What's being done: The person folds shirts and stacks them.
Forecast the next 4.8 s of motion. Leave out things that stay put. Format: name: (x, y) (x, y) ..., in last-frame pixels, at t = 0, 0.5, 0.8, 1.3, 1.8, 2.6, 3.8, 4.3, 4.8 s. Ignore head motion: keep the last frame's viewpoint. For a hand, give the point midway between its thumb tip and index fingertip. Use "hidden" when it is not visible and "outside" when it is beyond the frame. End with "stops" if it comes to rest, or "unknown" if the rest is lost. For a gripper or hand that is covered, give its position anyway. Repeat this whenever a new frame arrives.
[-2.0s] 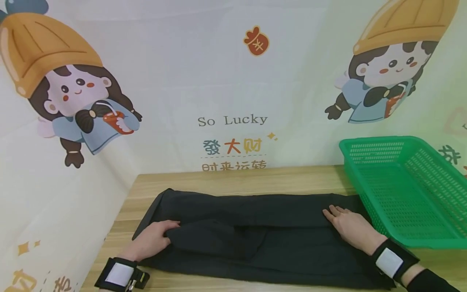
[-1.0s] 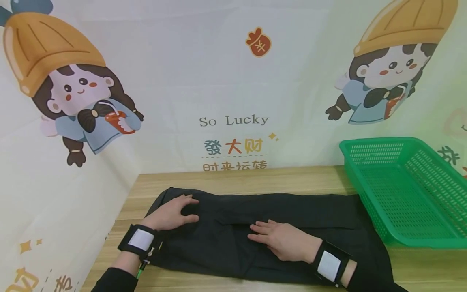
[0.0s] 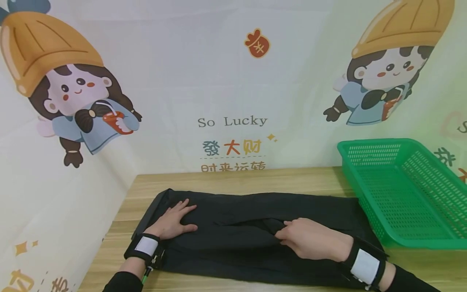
right hand: (271, 238) (273, 227) (276, 212) (276, 212) (302, 217) (319, 234) (301, 202) (292, 220) (280, 246)

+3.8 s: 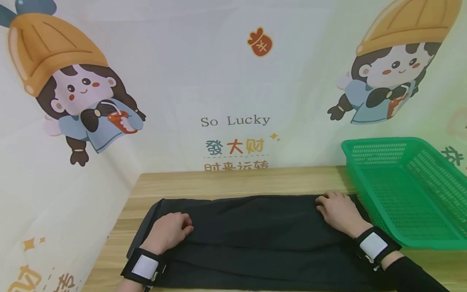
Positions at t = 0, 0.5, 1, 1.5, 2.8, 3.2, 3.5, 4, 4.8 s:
black button-up shirt: (259, 243) (262, 241) (264, 241) (262, 243) (269, 241) (268, 242) (271, 241) (269, 238) (270, 236)
left hand: (190, 223) (211, 229) (224, 217) (226, 218) (253, 219) (249, 219) (246, 263) (240, 282) (233, 283)
right hand: (305, 201) (295, 220) (283, 246) (285, 241) (266, 274) (273, 268) (292, 257) (290, 279) (293, 281)

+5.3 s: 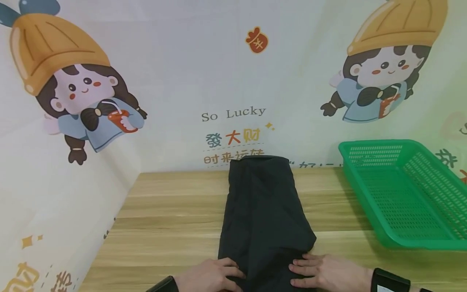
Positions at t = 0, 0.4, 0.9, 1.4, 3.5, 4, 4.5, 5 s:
left hand: (233, 284) (228, 273) (227, 250) (221, 232) (228, 243) (233, 219) (231, 237) (217, 232)

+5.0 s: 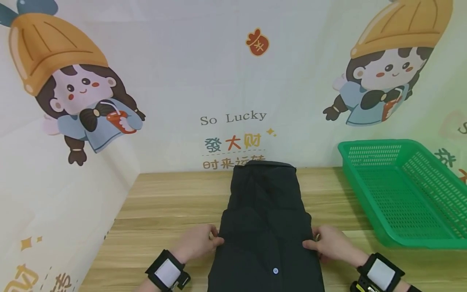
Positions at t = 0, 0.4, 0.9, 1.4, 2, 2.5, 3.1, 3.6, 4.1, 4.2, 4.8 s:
black button-up shirt: (266, 231) (265, 231) (266, 231) (265, 232) (267, 240) (274, 233) (269, 219) stops
left hand: (218, 233) (228, 232) (237, 272) (233, 271) (225, 278) (227, 211) (227, 181) (229, 185) (228, 186) (227, 185) (253, 209)
right hand: (295, 237) (288, 228) (281, 272) (285, 275) (307, 280) (294, 213) (283, 182) (281, 184) (280, 186) (281, 184) (265, 202)

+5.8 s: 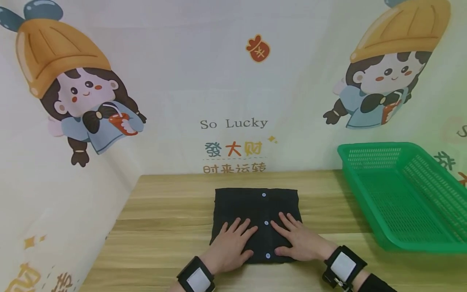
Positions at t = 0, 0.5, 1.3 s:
black button-up shirt: (257, 225) (240, 219) (213, 202)
left hand: (249, 233) (236, 232) (203, 212)

